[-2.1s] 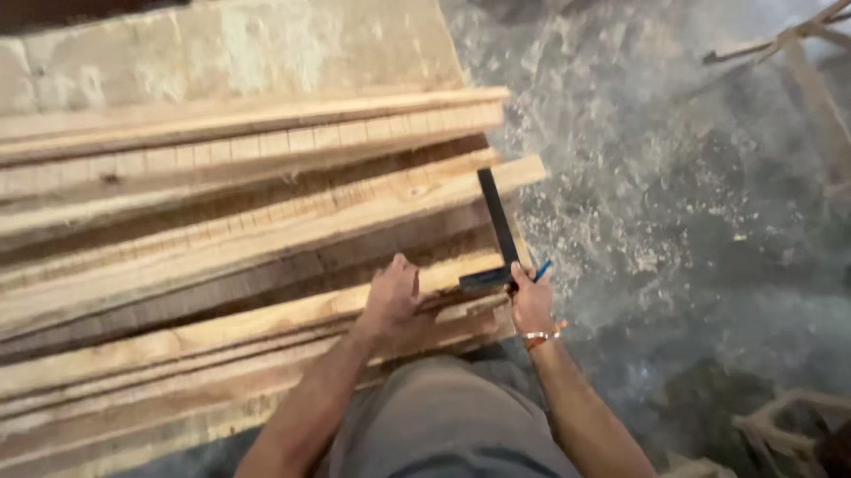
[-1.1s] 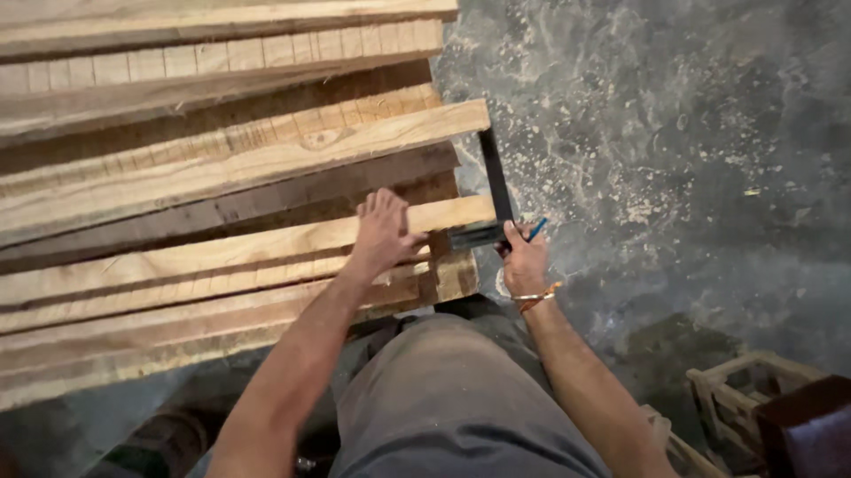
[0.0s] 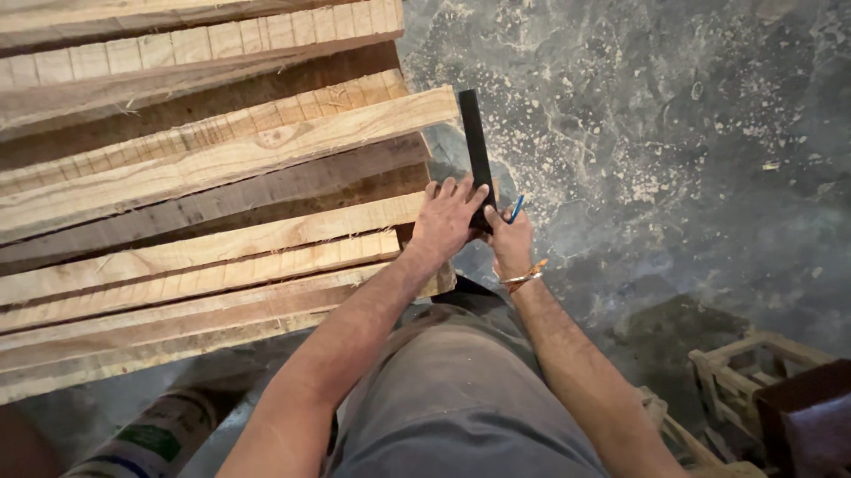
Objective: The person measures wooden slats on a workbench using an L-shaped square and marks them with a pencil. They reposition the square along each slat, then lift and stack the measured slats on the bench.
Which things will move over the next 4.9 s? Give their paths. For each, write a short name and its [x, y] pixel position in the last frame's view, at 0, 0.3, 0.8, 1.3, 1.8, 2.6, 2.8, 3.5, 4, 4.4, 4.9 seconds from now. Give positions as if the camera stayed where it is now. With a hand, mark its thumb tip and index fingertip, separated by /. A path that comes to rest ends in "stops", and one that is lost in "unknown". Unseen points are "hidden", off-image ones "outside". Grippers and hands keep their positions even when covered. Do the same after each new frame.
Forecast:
black L-shaped try square: [477, 159] [471, 163] [471, 162] [473, 158] [476, 161] [488, 172] [511, 171] [550, 114] [473, 90] [466, 117] [455, 205]
blue pencil: [516, 208] [509, 213] [514, 202] [502, 199] [501, 199] [522, 195] [544, 194] [586, 140] [497, 118] [485, 146] [494, 238]
pale smooth-grained wooden slat: [239, 243] [240, 244] [235, 244] [234, 244] [253, 243] [214, 260] [193, 271] [104, 261] [84, 207] [246, 171] [246, 171]
left hand: [481, 237]/[484, 188] [478, 243]/[476, 192] [465, 216]/[473, 188] [468, 213]/[475, 187] [472, 216]/[478, 190] [467, 234]/[467, 200] [380, 242]/[360, 200] [224, 230]/[223, 228] [224, 216]/[187, 161] [331, 209]/[325, 175] [364, 275]/[351, 255]
right hand: [488, 203]/[504, 215] [480, 208]/[497, 217] [517, 203]/[513, 211] [498, 199]/[495, 192] [500, 198]/[495, 190] [491, 183]/[504, 203] [519, 191]/[532, 196] [557, 143]/[566, 143] [470, 113]/[498, 119] [461, 142]/[480, 151] [469, 231]/[485, 248]

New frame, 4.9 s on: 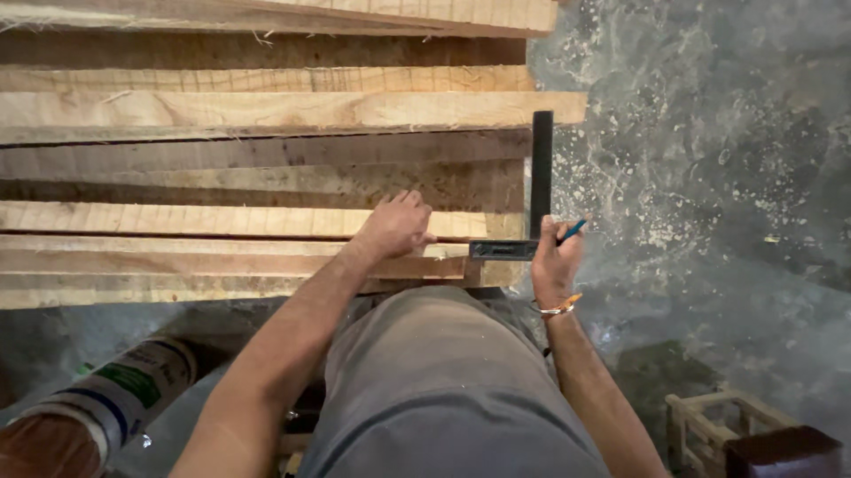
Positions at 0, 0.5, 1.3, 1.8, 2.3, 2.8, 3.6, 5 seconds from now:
black L-shaped try square: [540, 193] [580, 224] [554, 188] [551, 179] [548, 178] [547, 178] [579, 170] [583, 170]
blue pencil: [572, 231] [606, 251] [578, 222] [580, 225] [574, 232] [574, 233] [604, 230] [600, 212]
wooden slat with saw marks: [246, 222] [303, 204] [270, 205] [271, 206] [269, 208] [269, 208] [292, 205] [279, 210]
left hand: [431, 241]/[421, 220] [523, 218]/[524, 188] [535, 237]/[540, 201] [519, 240]/[550, 199] [516, 238]/[545, 204] [519, 240]/[548, 205] [551, 231]/[578, 201] [551, 232]/[581, 198]
right hand: [549, 220]/[558, 239] [588, 237]/[591, 257] [555, 209]/[568, 224] [548, 213]/[563, 223] [545, 230]/[562, 232] [545, 230]/[564, 234] [575, 221]/[591, 229] [609, 216]/[606, 212]

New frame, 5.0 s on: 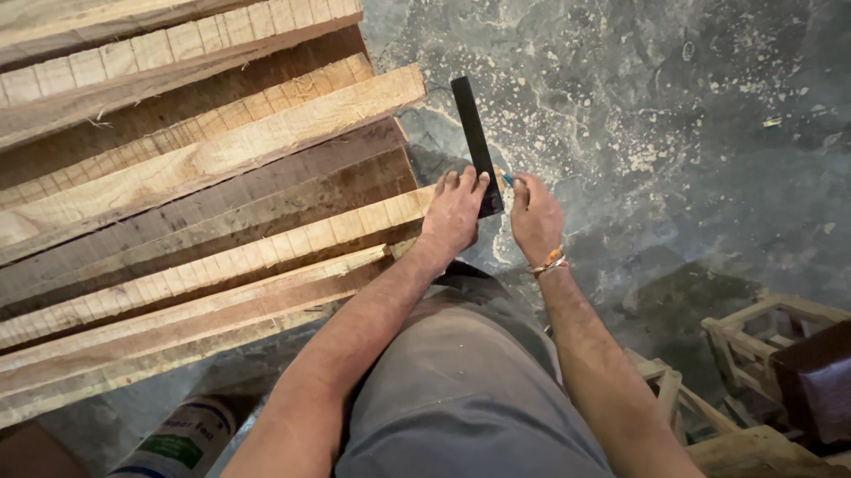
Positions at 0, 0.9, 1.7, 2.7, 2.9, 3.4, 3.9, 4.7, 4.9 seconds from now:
black L-shaped try square: [476, 143] [477, 142] [480, 142] [242, 187] [237, 187] [121, 126] [104, 118] [117, 137] [162, 174]
blue pencil: [509, 181] [504, 176] hidden hidden hidden [462, 85] [373, 59] [327, 74] [351, 181]
wooden slat with saw marks: [239, 263] [247, 261] [244, 256] [243, 254] [242, 249] [190, 197] [174, 171] [208, 178] [261, 82]
left hand: [466, 216]/[484, 173] [465, 212]/[485, 172] [470, 214]/[481, 172] [271, 264]/[260, 243] [246, 259]/[245, 249] [147, 218]/[138, 196] [120, 182]/[118, 174] [158, 204]/[134, 189] [197, 249]/[182, 234]
right hand: [518, 183]/[518, 178] [506, 175]/[503, 167] [487, 195]/[482, 200] [514, 125]/[519, 148] [505, 118]/[512, 146] [440, 69]/[448, 91] [343, 50]/[369, 70] [309, 120]/[329, 96] [347, 209]/[348, 201]

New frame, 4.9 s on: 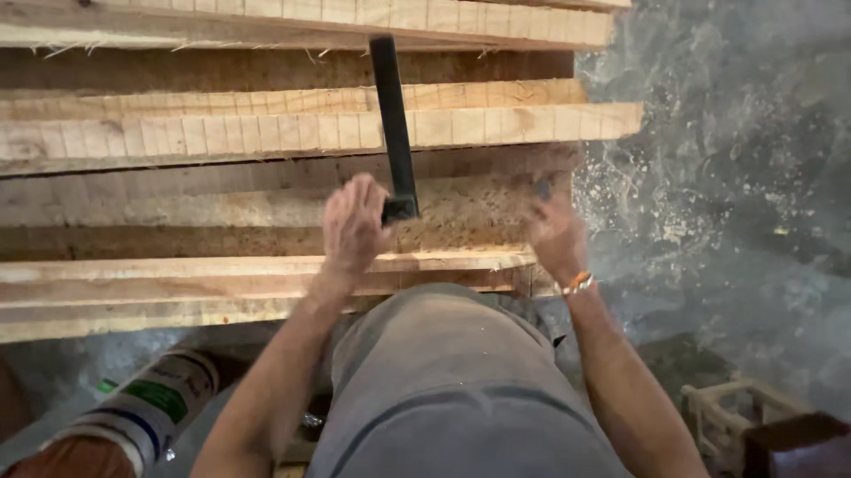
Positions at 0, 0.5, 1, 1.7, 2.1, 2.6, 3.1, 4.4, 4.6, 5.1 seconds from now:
black L-shaped try square: [395, 133] [394, 194] [455, 250] [481, 235] [398, 258] [329, 174] [340, 195] stops
blue pencil: [543, 190] [495, 228] [569, 197] [562, 205] [508, 210] [450, 205] [451, 212] [499, 343] [567, 385] hidden
thin pale wooden slat: [266, 268] [211, 238] [290, 185] [307, 203] [307, 196] [288, 202] [278, 213] [391, 220] [436, 271] [336, 325]
orange-tinted wooden slat: [259, 288] [259, 288] [234, 247] [243, 223] stops
left hand: [386, 213]/[384, 195] [404, 260]/[397, 248] [475, 301]/[463, 285] [503, 273]/[489, 266] [459, 265]/[435, 264] [401, 197]/[387, 189] [218, 237]/[207, 239] [438, 347]/[397, 321] [461, 373]/[428, 352] [350, 392]/[342, 366]
right hand: [527, 214]/[530, 206] [501, 257]/[500, 242] [561, 232]/[559, 201] [555, 240]/[555, 213] [504, 246]/[500, 222] [449, 242]/[445, 215] [450, 254]/[444, 227] [467, 378]/[463, 340] [527, 425]/[521, 361] [568, 326]/[555, 300]

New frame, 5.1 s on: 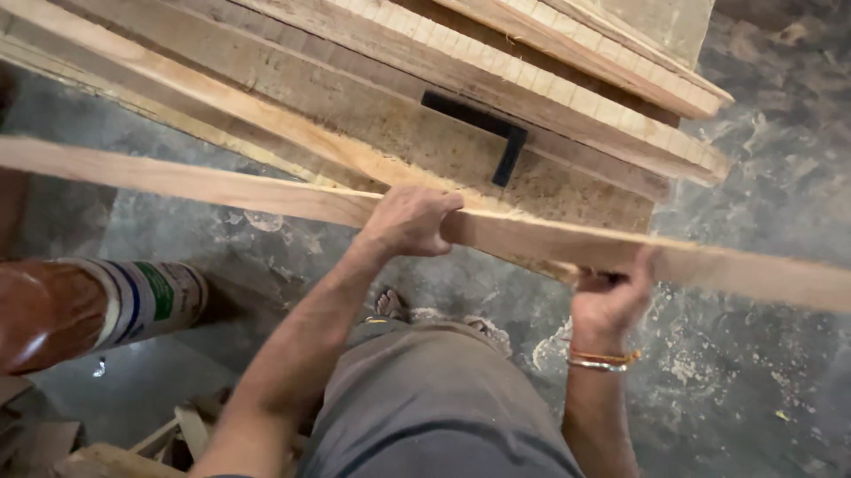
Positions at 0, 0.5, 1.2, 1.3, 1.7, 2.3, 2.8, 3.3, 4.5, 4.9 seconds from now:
black L-shaped try square: [485, 122] [485, 122] [485, 122] [485, 122] [485, 122] [485, 122] [490, 126] [653, 173] [652, 280] [651, 282]
blue pencil: hidden hidden hidden hidden hidden [640, 265] [650, 275] [688, 332] [665, 316] [668, 288]
thin pale wooden slat: [425, 219] [390, 200] [406, 165] [401, 155] [394, 129] [409, 133] [437, 131] [515, 173] [467, 187] [454, 190]
left hand: [445, 239]/[452, 213] [350, 200]/[356, 188] [305, 160]/[323, 129] [345, 179]/[364, 146] [362, 151]/[372, 124] [401, 167]/[402, 144] [525, 164]/[493, 162] [624, 248]/[625, 229] [623, 254]/[642, 248] [618, 257]/[643, 250]
right hand: [652, 256]/[638, 245] [620, 303]/[616, 292] [610, 282]/[623, 278] [592, 269]/[606, 261] [594, 239]/[597, 247] [600, 242]/[628, 250] [618, 256]/[646, 257] [688, 315]/[690, 306] [664, 299]/[658, 295] [666, 282]/[669, 275]

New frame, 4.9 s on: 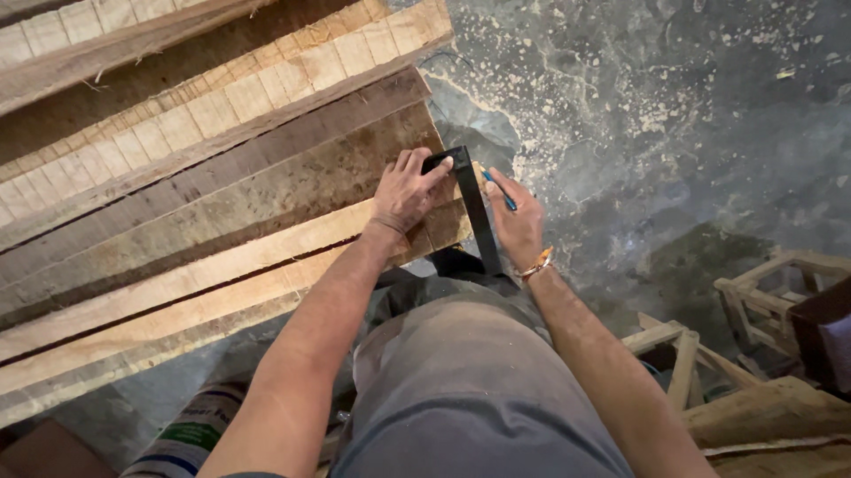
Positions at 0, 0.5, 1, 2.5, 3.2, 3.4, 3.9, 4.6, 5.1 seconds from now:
black L-shaped try square: [473, 203] [473, 202] [473, 199] [364, 161] stops
blue pencil: [499, 189] [502, 210] [503, 193] [377, 215] [425, 201] [439, 198] [506, 205] [492, 202] [502, 208]
thin pale wooden slat: [246, 259] [243, 259] [247, 257] [228, 236] stops
orange-tinted wooden slat: [239, 299] [239, 299] [239, 299] [210, 273] [204, 280] [231, 271] [276, 275] [242, 276] [239, 285]
left hand: [436, 187]/[451, 163] [439, 187]/[450, 162] [439, 187]/[449, 162] [248, 306]/[242, 301] [154, 321]/[169, 309] [170, 311]/[182, 297] [191, 305]/[205, 282] [256, 249]/[238, 239] [343, 170]/[318, 158]
right hand: [491, 186]/[492, 170] [489, 199]/[489, 192] [489, 189]/[487, 182] [371, 257]/[360, 223] [397, 229]/[397, 228] [432, 219]/[430, 209] [495, 223]/[487, 204] [474, 196]/[483, 188] [486, 193]/[491, 195]

